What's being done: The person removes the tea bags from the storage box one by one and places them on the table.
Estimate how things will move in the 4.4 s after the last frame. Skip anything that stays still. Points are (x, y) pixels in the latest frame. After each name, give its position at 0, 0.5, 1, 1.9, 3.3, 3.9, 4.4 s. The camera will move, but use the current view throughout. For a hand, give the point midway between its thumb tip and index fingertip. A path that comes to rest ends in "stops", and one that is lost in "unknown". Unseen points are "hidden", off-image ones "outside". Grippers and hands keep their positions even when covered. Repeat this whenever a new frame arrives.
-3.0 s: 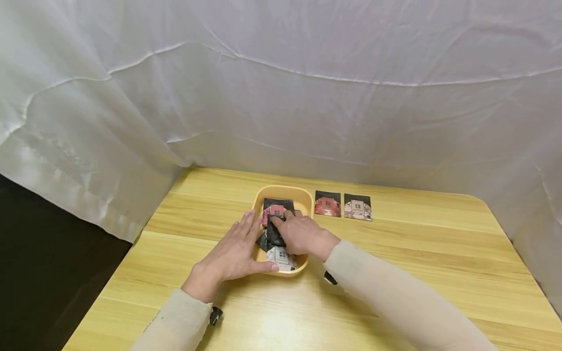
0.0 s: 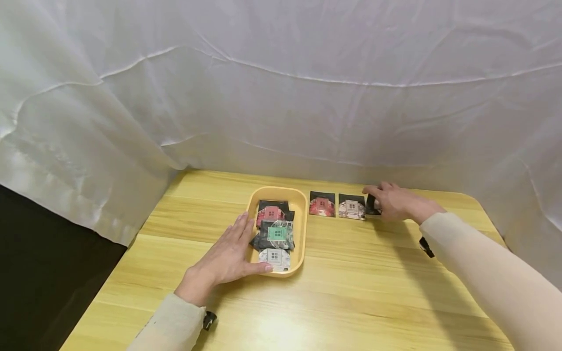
right hand: (374, 202) (380, 204) (375, 204) (368, 198) (272, 234) (272, 233) (267, 233)

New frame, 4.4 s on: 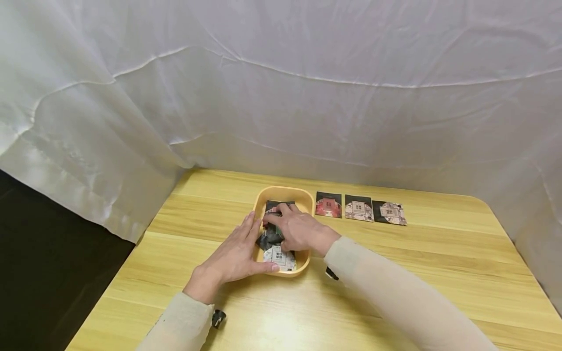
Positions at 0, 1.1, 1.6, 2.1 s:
green and black tea bag: (277, 232) (278, 231) (278, 228) (284, 215)
right hand: (273, 233) (276, 232) (275, 229) (279, 217)

